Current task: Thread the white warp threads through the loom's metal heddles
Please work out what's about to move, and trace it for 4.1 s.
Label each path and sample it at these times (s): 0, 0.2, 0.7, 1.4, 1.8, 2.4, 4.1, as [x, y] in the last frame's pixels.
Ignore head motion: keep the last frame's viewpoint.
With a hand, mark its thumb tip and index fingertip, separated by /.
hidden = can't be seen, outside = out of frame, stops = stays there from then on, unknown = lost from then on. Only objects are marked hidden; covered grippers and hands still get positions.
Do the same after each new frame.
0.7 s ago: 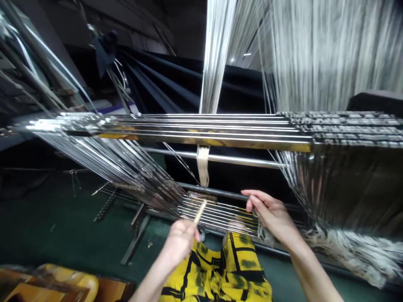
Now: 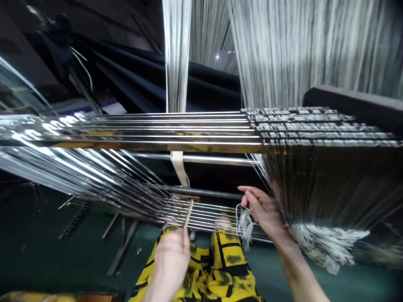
thin wooden stick: [188, 216] [187, 217] [214, 243] stops
bunch of white warp threads: [244, 223] [244, 225] [255, 216] [263, 213] [265, 215] [280, 221] [284, 223]
small set of metal heddles: [129, 172] [129, 172] [149, 174] [178, 176] [176, 177] [169, 177] [168, 178]
right hand: [244, 188]/[236, 187] [236, 190]/[229, 188] [196, 177]/[184, 173] [195, 151]/[200, 169] [199, 152]/[199, 166] [209, 155]/[217, 176] [210, 156]/[208, 167]

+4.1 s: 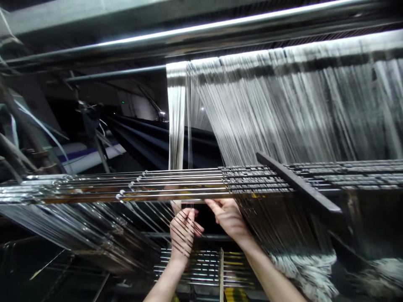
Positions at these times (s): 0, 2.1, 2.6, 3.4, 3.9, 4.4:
bunch of white warp threads: [277, 262] [269, 258] [271, 259] [271, 259] [278, 269] hidden
small set of metal heddles: [165, 225] [165, 223] [167, 224] [171, 223] [172, 225] [172, 220]
left hand: [196, 207]/[198, 211] [192, 233]/[186, 224] [190, 230]/[190, 229] [188, 241]/[189, 240] [188, 249]/[193, 257] [180, 204]/[184, 197]
right hand: [205, 199]/[204, 209] [198, 222]/[191, 222] [195, 225]/[192, 228] [204, 233]/[195, 228] [202, 236]/[194, 233] unknown

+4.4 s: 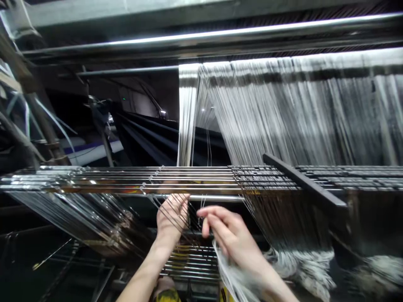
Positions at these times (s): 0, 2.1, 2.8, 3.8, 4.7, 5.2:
bunch of white warp threads: hidden [274, 259] [271, 264] [275, 265] [277, 265] [234, 279]
small set of metal heddles: [176, 218] hidden [173, 222] [177, 221] [180, 221] [206, 221]

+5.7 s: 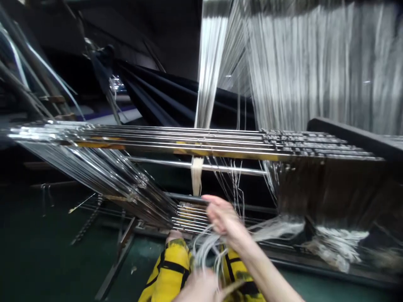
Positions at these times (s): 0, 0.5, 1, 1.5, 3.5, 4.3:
thin wooden stick: [230, 288] [169, 221] [245, 235] stops
bunch of white warp threads: [211, 245] [257, 239] [296, 234] [289, 227] [298, 230] [303, 232]
small set of metal heddles: hidden [127, 180] [171, 183] [184, 186] stops
left hand: [198, 247]/[196, 252] [164, 231]/[165, 246] [214, 223]/[222, 214] [196, 163]/[198, 170] [213, 201]/[210, 196] [203, 189]/[200, 189]
right hand: [215, 207]/[205, 204] [256, 201]/[252, 195] [228, 191]/[217, 189] [213, 165]/[215, 182] [224, 188]/[216, 187] [226, 190]/[217, 190]

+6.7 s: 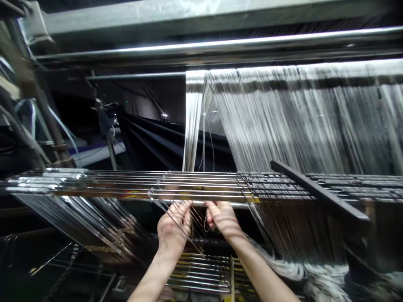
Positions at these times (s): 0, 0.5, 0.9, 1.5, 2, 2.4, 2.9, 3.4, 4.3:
bunch of white warp threads: [282, 268] [285, 270] [286, 270] [285, 271] [288, 274] [289, 274] [288, 272] [289, 272] [293, 281]
left hand: [188, 211]/[193, 202] [207, 216]/[209, 221] [200, 212]/[203, 221] [201, 255]/[197, 261] [210, 265]/[202, 262] [210, 267]/[202, 257] [202, 257]/[203, 264] [207, 268]/[210, 275] [206, 271]/[211, 274]
right hand: [201, 197]/[200, 210] [214, 201]/[210, 209] [210, 201]/[208, 216] [216, 244]/[209, 243] [213, 244]/[208, 242] [211, 242]/[207, 242] [213, 250]/[207, 249] [212, 253]/[206, 254] [214, 262]/[207, 259]

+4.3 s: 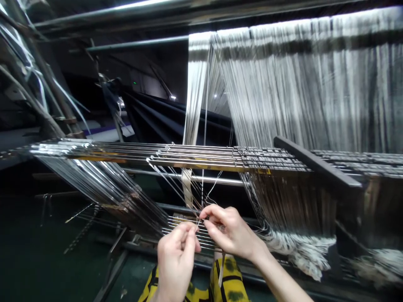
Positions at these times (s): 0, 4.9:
bunch of white warp threads: [275, 242] [319, 250]
left hand: [198, 228]/[202, 232] outside
right hand: [206, 222]/[200, 220] [284, 278]/[254, 256]

